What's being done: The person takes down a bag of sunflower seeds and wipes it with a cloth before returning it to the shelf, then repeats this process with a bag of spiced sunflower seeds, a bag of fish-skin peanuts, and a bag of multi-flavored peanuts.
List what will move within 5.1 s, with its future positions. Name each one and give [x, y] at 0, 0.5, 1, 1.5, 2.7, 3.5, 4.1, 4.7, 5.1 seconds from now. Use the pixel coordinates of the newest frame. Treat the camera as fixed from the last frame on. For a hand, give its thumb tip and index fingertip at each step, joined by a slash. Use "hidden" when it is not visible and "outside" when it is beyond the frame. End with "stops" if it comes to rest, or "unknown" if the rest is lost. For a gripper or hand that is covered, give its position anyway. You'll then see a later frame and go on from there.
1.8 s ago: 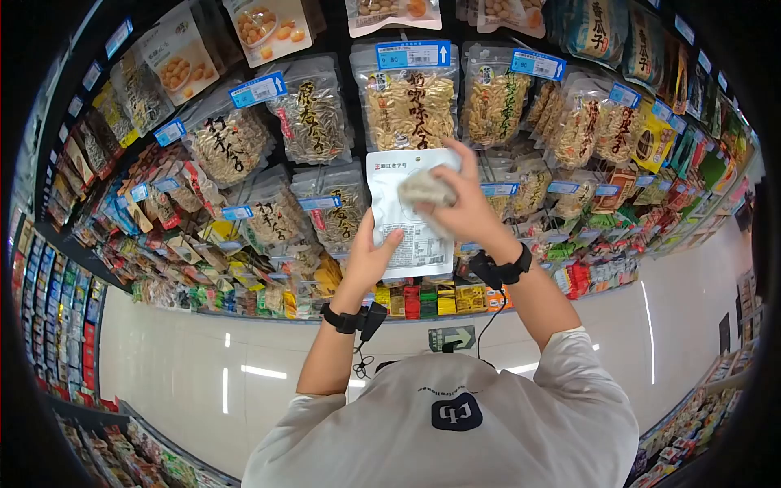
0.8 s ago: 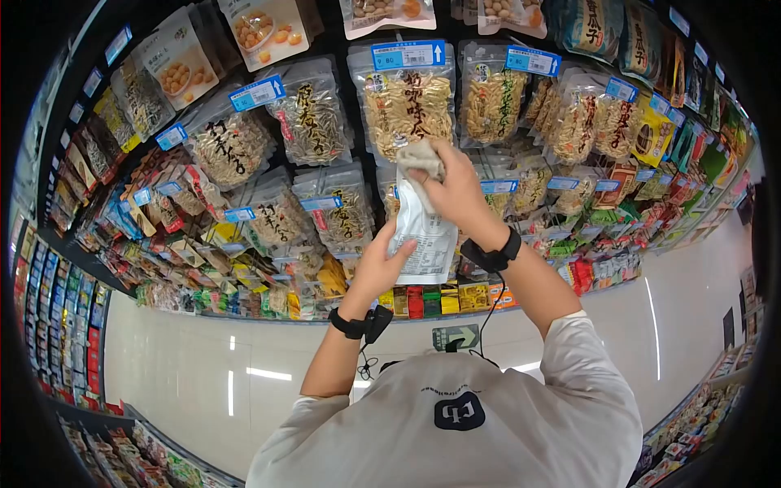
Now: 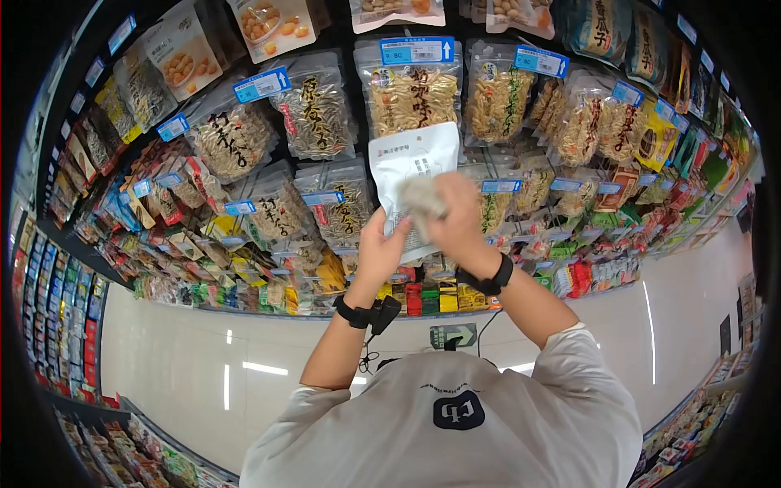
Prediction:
white bag of fish-skin peanuts: [410, 183] [389, 181] [391, 182] [377, 181] [402, 58] outside outside stops
pale gray wiping cloth: [421, 198] [421, 230] [414, 210] [445, 196] [486, 44] outside outside [522, 11] [521, 263]
left hand: [410, 217]/[402, 198] [379, 198]/[386, 186] [368, 196]/[399, 182] [349, 193]/[389, 177] [369, 52]/[334, 29] outside outside outside [344, 283]/[342, 284]
right hand: [423, 193]/[437, 177] [426, 227]/[428, 209] [422, 217]/[424, 199] [434, 214]/[438, 198] [440, 52]/[438, 28] outside outside [492, 16]/[514, 1] [511, 271]/[524, 260]

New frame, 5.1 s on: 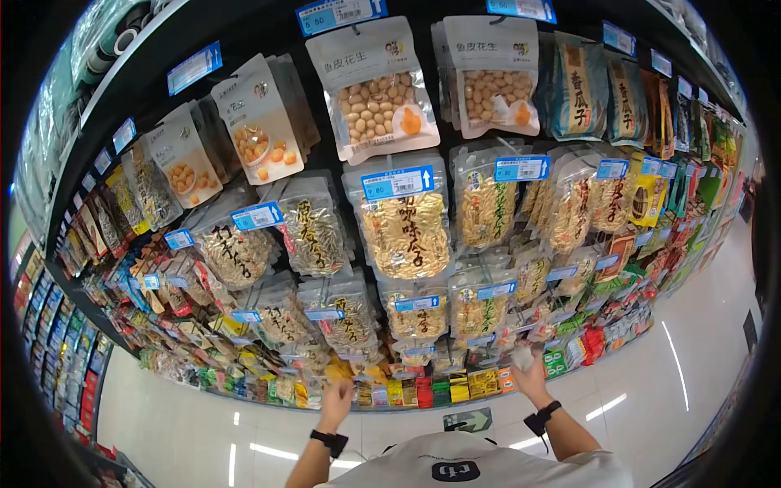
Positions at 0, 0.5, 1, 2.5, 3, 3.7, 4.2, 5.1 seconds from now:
pale gray wiping cloth: [522, 357] [511, 387] [501, 408] [290, 396] [298, 374] [300, 372] [311, 375] [304, 375]
left hand: [349, 390]/[348, 390] [358, 484]/outside [346, 456]/[347, 457] [287, 404]/[292, 395] [271, 375]/[277, 372] [284, 367]/[279, 361] [288, 360]/[294, 363] [291, 372]/[298, 365]
right hand: [512, 366]/[525, 354] [518, 449]/[521, 447] [502, 398]/[511, 390] [277, 378]/[279, 370] [314, 352]/[319, 352] [311, 356]/[322, 349] [321, 355]/[332, 357] [307, 361]/[306, 358]

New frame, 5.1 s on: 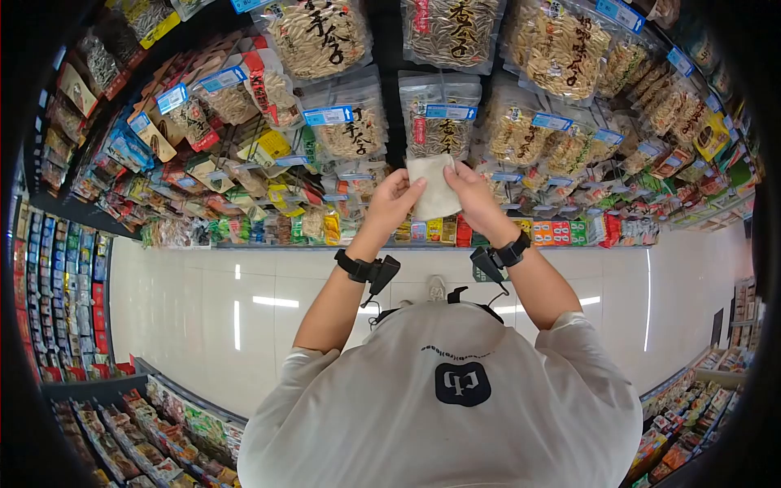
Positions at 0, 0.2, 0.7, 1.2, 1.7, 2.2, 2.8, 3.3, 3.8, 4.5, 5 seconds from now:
pale gray wiping cloth: [433, 187] [433, 184] [432, 177] [430, 183] [431, 185] [448, 179] [452, 173] [467, 146] [454, 163] outside outside
left hand: [420, 181]/[422, 174] [419, 175]/[422, 175] [432, 195]/[419, 159] [432, 199]/[423, 188] [424, 180]/[430, 188] [421, 178]/[439, 172] [445, 171]/[442, 156] [444, 151]/[453, 138] [446, 163]/[449, 148] outside outside
right hand: [444, 166]/[432, 164] [443, 170]/[433, 165] [452, 191]/[437, 176] [448, 185]/[451, 169] [445, 178]/[445, 165] [450, 186]/[455, 168] [461, 166]/[456, 161] [470, 171]/[475, 153] [452, 178]/[459, 134] outside outside

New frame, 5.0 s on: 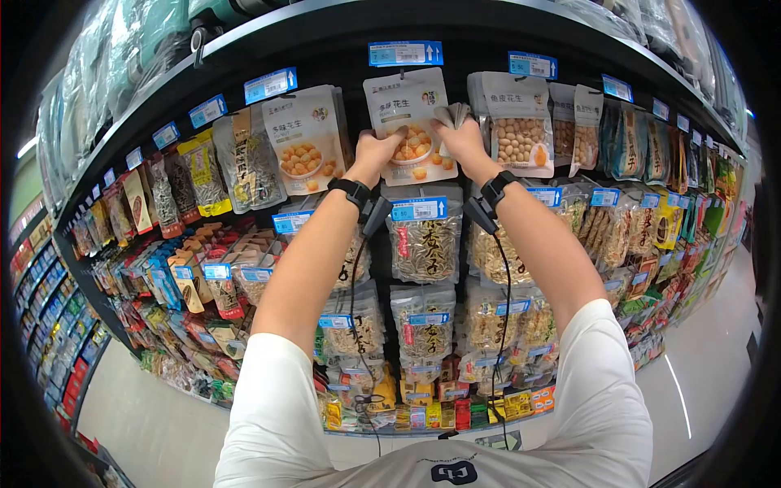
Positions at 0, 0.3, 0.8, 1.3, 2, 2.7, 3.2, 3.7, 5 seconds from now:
pale gray wiping cloth: [454, 120] [455, 123] [465, 174] [416, 336] [427, 345] [409, 344] [400, 366] [413, 358] [420, 351]
white bag of multi-flavored peanuts: [411, 127] [409, 130] [404, 174] [401, 345] [409, 367] [418, 376] [421, 382] [412, 370] [405, 355]
left hand: [404, 128]/[387, 134] [403, 129]/[398, 128] [402, 187]/[405, 175] [403, 358]/[403, 346] [406, 378]/[407, 366] [417, 383]/[416, 370] [419, 388]/[419, 374] [407, 372]/[410, 361] [385, 352]/[412, 346]
right hand: [434, 123]/[442, 118] [434, 128]/[440, 120] [443, 171]/[458, 156] [418, 347]/[418, 316] [433, 343]/[421, 335] [412, 354]/[399, 348] [408, 355]/[401, 345] [422, 360]/[409, 350] [421, 363]/[413, 343]

